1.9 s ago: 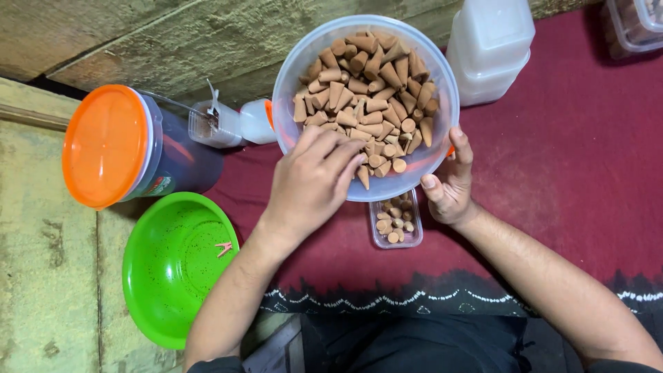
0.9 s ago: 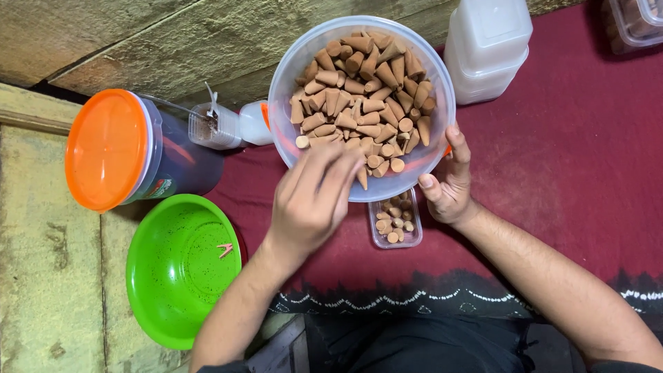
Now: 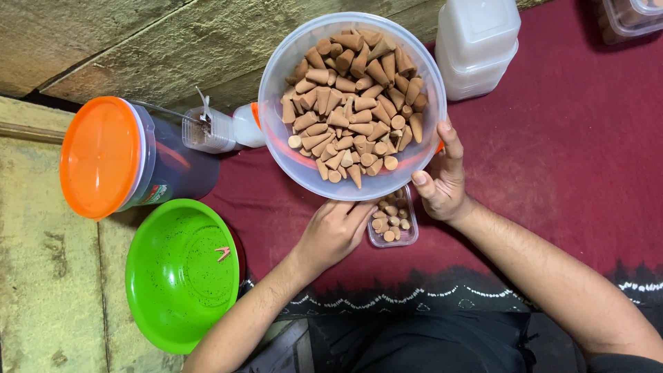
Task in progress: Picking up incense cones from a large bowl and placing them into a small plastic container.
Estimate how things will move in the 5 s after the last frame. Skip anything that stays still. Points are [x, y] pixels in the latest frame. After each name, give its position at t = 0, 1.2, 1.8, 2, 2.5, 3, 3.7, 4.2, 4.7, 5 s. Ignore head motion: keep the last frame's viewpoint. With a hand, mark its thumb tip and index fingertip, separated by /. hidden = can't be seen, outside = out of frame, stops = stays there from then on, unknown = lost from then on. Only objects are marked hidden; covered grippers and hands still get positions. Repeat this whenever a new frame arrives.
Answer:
left hand: [375, 208]/[381, 199] [383, 148]/[383, 140] [374, 215]/[375, 213] [373, 213]/[369, 212] [373, 215]/[372, 213] [369, 221]/[370, 217] [375, 219]/[378, 215] [367, 214]/[373, 207] [366, 222]/[373, 213] [365, 220]/[378, 214]
right hand: [415, 171]/[445, 119] [410, 174]/[434, 127] [419, 171]/[448, 120] stops

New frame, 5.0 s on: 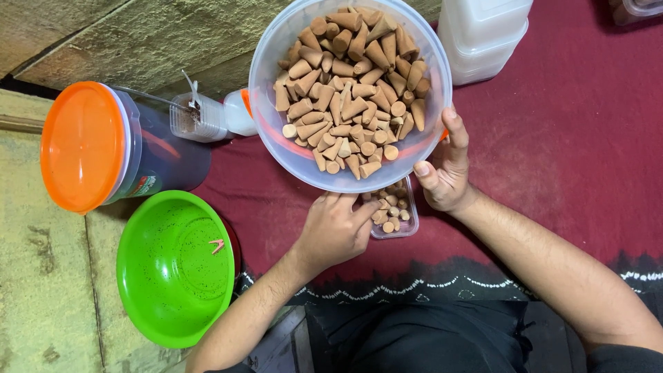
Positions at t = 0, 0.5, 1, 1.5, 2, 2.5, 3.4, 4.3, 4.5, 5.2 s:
left hand: [364, 212]/[378, 205] [370, 225]/[388, 223] [364, 132]/[362, 118] [370, 121]/[368, 116] [347, 142]/[352, 136] [376, 101]/[378, 96] [366, 209]/[373, 199] [353, 212]/[366, 207] [357, 217]/[375, 211] [400, 127]/[405, 124]

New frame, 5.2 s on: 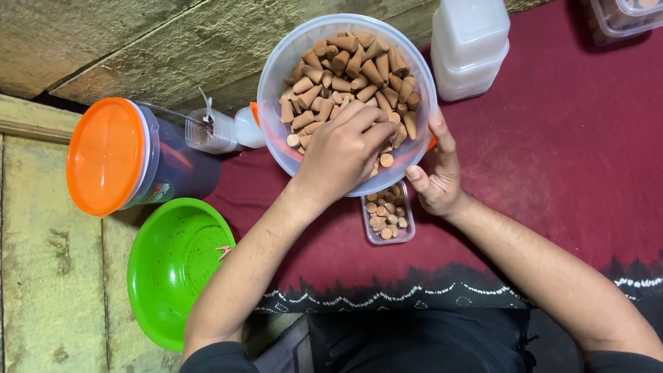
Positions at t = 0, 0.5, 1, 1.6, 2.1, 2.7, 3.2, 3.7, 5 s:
small brown incense cone: hidden [375, 201] [381, 206] [387, 201] [392, 196] [385, 196] hidden hidden hidden
left hand: [390, 134]/[394, 131] [369, 201]/[377, 191] [372, 216]/[382, 208] [379, 208]/[387, 199] [386, 213]/[394, 196] [371, 208]/[385, 196] [372, 223]/[386, 214] [355, 116]/[353, 104] [379, 172]/[377, 160]

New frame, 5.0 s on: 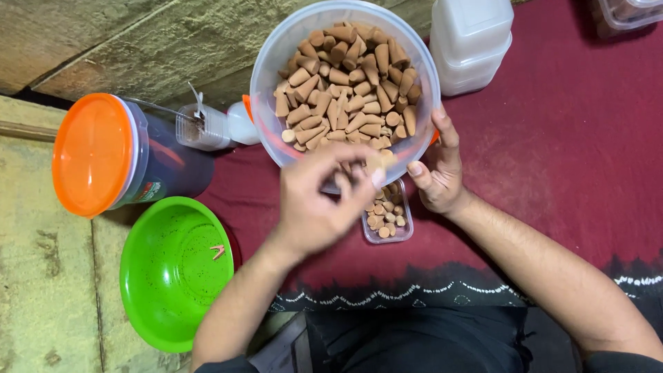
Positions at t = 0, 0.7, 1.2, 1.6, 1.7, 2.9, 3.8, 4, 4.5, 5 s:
small brown incense cone: [377, 163] [385, 198] [385, 193] [382, 196] [383, 196] hidden hidden hidden hidden hidden
small brown incense cone: hidden hidden hidden hidden hidden hidden [362, 226] [366, 236] [391, 219] [388, 225]
left hand: [379, 173]/[378, 161] [384, 205]/[383, 192] [382, 200]/[376, 195] [379, 202]/[377, 195] [379, 202]/[378, 195] [396, 99]/[388, 82] [353, 238]/[345, 232] [356, 245]/[346, 241] [376, 215]/[388, 205] [380, 220]/[376, 218]
right hand: [412, 164]/[436, 112] [410, 165]/[434, 111] [409, 164]/[435, 111] [412, 166]/[437, 113] [412, 166]/[437, 113] [412, 164]/[436, 113] [414, 163]/[436, 112] [414, 165]/[438, 113] [417, 157]/[421, 125] [416, 159]/[420, 127]

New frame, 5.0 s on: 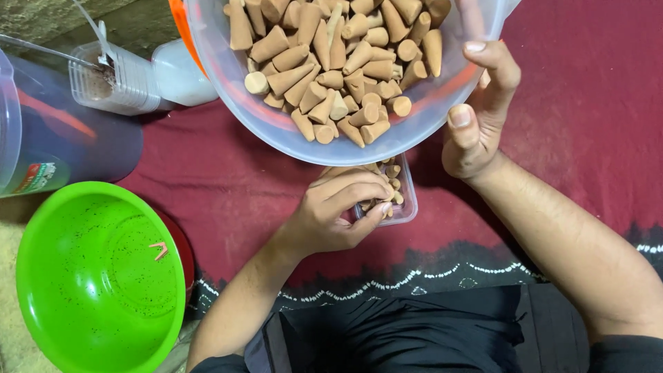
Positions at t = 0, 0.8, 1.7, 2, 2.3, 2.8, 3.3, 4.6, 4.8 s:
large translucent bowl of incense cones: [346, 23] [343, 27] [340, 23] [340, 19] [349, 19] [361, 23] [355, 27] stops
small brown incense cone: [391, 203] [401, 214] stops
left hand: [390, 198]/[387, 196] [401, 219]/[403, 215] [401, 222]/[400, 212] [394, 232]/[391, 213] [361, 229]/[366, 214] [358, 140]/[389, 130] [388, 229]/[404, 231] [402, 225]/[399, 222] [398, 232]/[401, 226]

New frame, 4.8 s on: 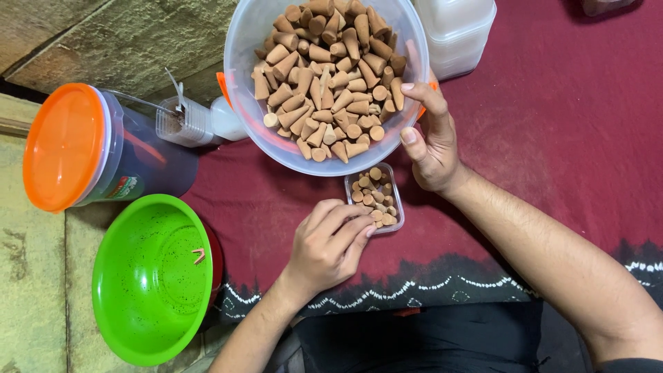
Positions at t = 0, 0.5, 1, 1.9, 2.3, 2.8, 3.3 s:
left hand: [372, 225]/[375, 220] [344, 144]/[357, 135] [349, 136]/[357, 131] [377, 208]/[385, 201] [380, 212]/[386, 207] [382, 218]/[387, 207] [402, 247]/[394, 227]

